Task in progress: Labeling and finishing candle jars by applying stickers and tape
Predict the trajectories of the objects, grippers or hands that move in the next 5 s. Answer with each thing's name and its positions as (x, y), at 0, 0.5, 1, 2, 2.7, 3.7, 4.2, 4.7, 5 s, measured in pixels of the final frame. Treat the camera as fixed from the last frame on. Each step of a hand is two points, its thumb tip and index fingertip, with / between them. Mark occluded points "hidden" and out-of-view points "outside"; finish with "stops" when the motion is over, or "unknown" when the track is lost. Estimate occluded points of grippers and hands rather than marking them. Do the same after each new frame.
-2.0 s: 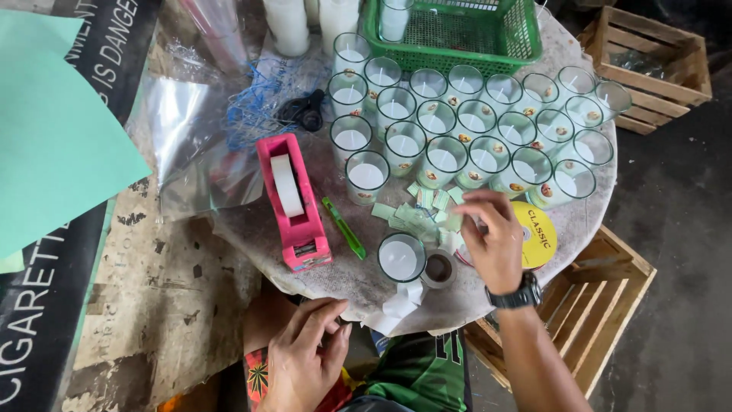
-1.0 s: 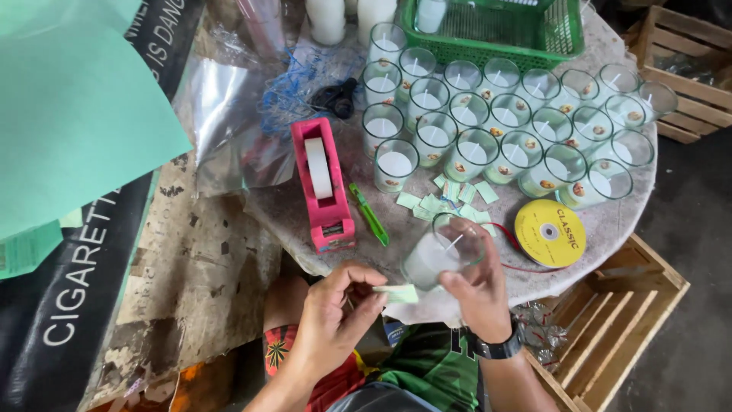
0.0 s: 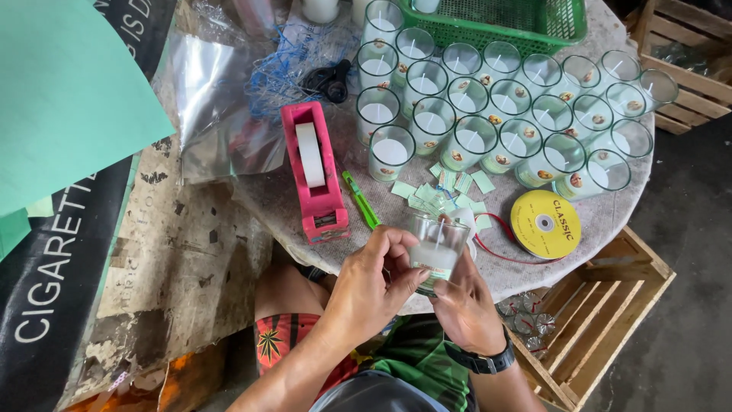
glass candle jar: (436, 252) (432, 254) (394, 248) (374, 238) (395, 262) (396, 272) (412, 283) (411, 265) (407, 252)
small green paper label: (435, 272) (431, 276) (388, 268) (369, 254) (395, 287) (397, 295) (422, 309) (410, 288) (399, 274)
left hand: (425, 272)/(411, 242) (420, 276)/(405, 249) (312, 219)/(297, 216) (315, 242)/(312, 247) (381, 302)/(366, 297) (385, 296)/(362, 291) (375, 291)/(345, 279) (396, 353)/(366, 271) (411, 373)/(396, 303)
right hand: (434, 285)/(442, 220) (429, 286)/(441, 221) (394, 278)/(396, 222) (375, 265)/(376, 214) (394, 293)/(396, 222) (398, 301)/(397, 228) (430, 313)/(392, 250) (416, 300)/(408, 225) (406, 287)/(413, 221)

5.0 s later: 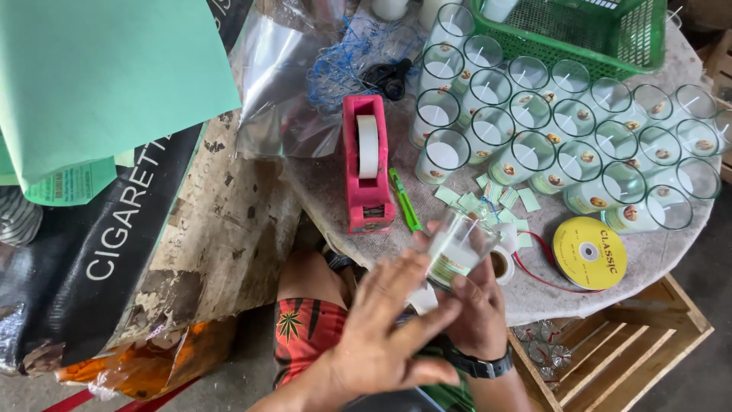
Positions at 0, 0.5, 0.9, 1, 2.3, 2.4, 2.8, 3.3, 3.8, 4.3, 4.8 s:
glass candle jar: (459, 250) (417, 243) (417, 242) (418, 242) (434, 279) (434, 278) (430, 281) (432, 275) (435, 280) (456, 266) (482, 217)
small green paper label: (447, 270) (403, 258) (406, 257) (407, 257) (437, 300) (437, 300) (435, 293) (430, 306) hidden hidden hidden
white sticker roll: (501, 265) (501, 265) (501, 265) (501, 265) (501, 265) (501, 265) (501, 265) (501, 265) (501, 265) (501, 265) (519, 261)
left hand: (453, 367)/(446, 296) (375, 197)/(370, 199) (378, 234)/(378, 235) (376, 235)/(375, 234) (452, 287)/(451, 285) (451, 285)/(451, 285) (434, 292)/(448, 259) (449, 293)/(449, 227) (445, 302)/(458, 240) (454, 296)/(482, 257) (473, 248)/(509, 213)
right hand: (455, 284)/(467, 221) (409, 271)/(431, 219) (412, 268)/(428, 216) (412, 269)/(426, 217) (446, 281)/(434, 245) (452, 279)/(436, 241) (461, 288)/(434, 252) (438, 305)/(432, 244) (458, 295)/(441, 245) (531, 275)/(524, 259) (508, 285)/(514, 278)

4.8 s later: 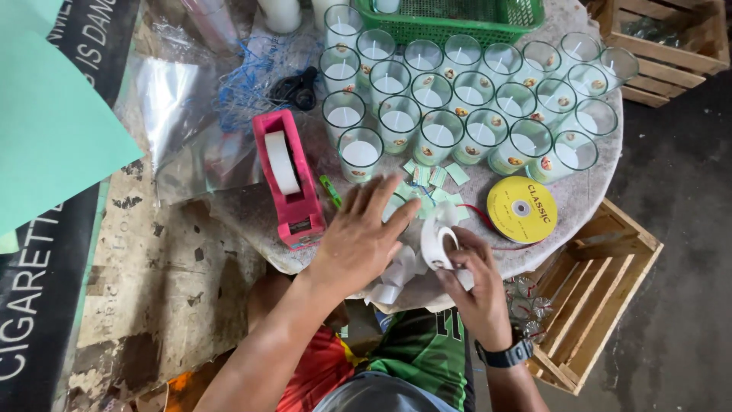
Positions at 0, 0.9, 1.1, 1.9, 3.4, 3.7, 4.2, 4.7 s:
glass candle jar: (396, 214) (379, 221) (379, 221) (379, 221) (409, 270) (397, 268) stops
small green paper label: hidden hidden hidden hidden (419, 296) (400, 294) (396, 299) (393, 300)
white sticker roll: (444, 245) (444, 264) (444, 267) (441, 246) stops
small round picture sticker: hidden hidden hidden (405, 329) (380, 276) (390, 277) stops
left hand: (398, 245)/(416, 204) (431, 283)/(422, 272) (417, 280)/(414, 273) (407, 334)/(397, 284) (369, 279)/(365, 286) (379, 276)/(373, 284) stops
right hand: (440, 271)/(444, 263) (433, 292)/(437, 269) (433, 290)/(441, 276) (416, 315)/(402, 331) (443, 249)/(396, 221) (407, 260)/(399, 227) (416, 262)/(399, 224) (396, 278)/(399, 228)

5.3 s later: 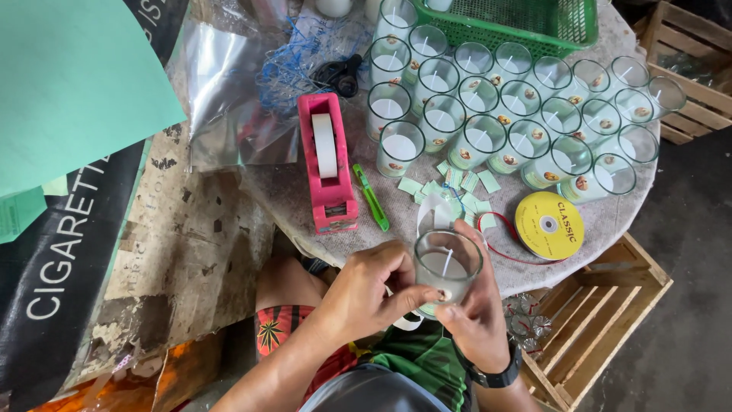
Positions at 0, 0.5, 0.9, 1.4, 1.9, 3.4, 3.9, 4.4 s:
glass candle jar: (445, 270) (464, 316) (472, 319) (455, 305) (616, 250) (664, 129) stops
glass candle jar: (439, 3) (439, 3) (439, 3) (439, 3) (439, 3) (439, 3) outside (516, 64)
small green paper label: (429, 308) hidden hidden hidden (580, 264) hidden hidden hidden
left hand: (437, 293)/(402, 286) (440, 343)/(410, 325) (453, 352)/(422, 337) (453, 349)/(415, 329) (377, 302)/(363, 301) unknown
right hand: (442, 306)/(457, 226) (453, 365)/(477, 275) (476, 357)/(471, 279) (466, 348)/(450, 258) (603, 264)/(656, 234) (523, 0)/outside outside (549, 60)/(552, 65)

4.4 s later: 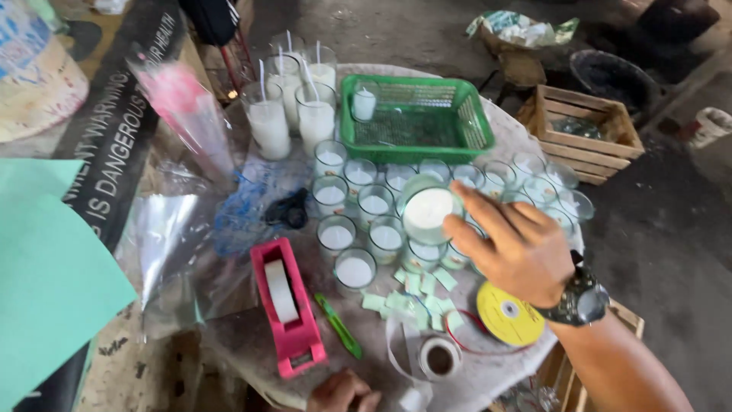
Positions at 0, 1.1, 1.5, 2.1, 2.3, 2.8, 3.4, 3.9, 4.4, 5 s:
glass candle jar: (429, 211) (374, 402) (379, 381) (378, 387) (378, 387) (378, 387) (378, 387) (378, 387) (378, 387) (419, 396)
small green paper label: hidden hidden hidden hidden hidden hidden (410, 398) outside (356, 408) outside
left hand: (371, 386)/(362, 401) outside/(350, 373) (396, 406)/(355, 358) outside/(350, 370) outside/(349, 374) outside/(349, 380) outside/(377, 370) outside outside outside
right hand: (451, 216)/(454, 220) (436, 377)/(432, 354) (443, 290)/(452, 279) (463, 283)/(463, 292) (468, 287)/(464, 287) (467, 293)/(464, 297) (426, 410)/outside outside outside/(384, 352) outside/(423, 340)

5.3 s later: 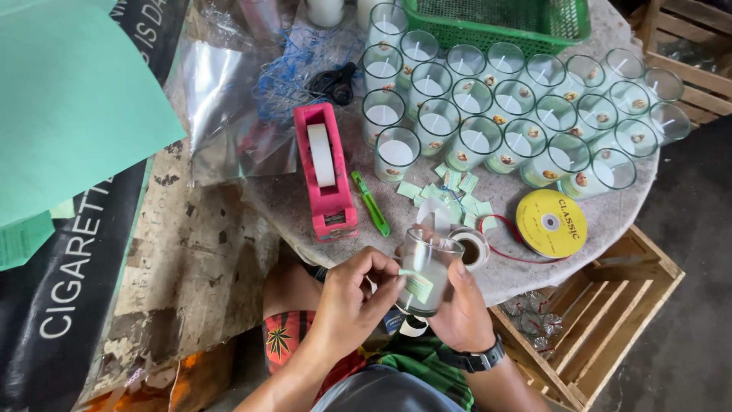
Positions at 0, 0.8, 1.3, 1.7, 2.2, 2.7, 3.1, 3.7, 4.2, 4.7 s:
glass candle jar: (427, 272) (424, 263) (423, 264) (420, 265) (414, 263) (394, 246) (393, 235) (391, 235) (396, 239) (409, 268)
small green paper label: (416, 285) (418, 280) (418, 284) (416, 285) (412, 285) (389, 263) (388, 250) (388, 249) (389, 256) (408, 294)
left hand: (402, 278)/(392, 279) (413, 284)/(389, 282) (413, 284)/(388, 287) (412, 287)/(388, 290) (405, 285)/(381, 287) (318, 210)/(316, 211) (324, 206)/(310, 182) (332, 242)/(323, 245) (316, 262)/(313, 263) (394, 315)/(381, 310)
right hand: (458, 263)/(420, 230) (424, 293)/(421, 232) (420, 301)/(422, 228) (418, 301)/(419, 227) (413, 297)/(415, 224) (393, 277)/(391, 222) (392, 263)/(394, 211) (393, 261)/(387, 213) (400, 270)/(390, 223) (413, 302)/(407, 226)

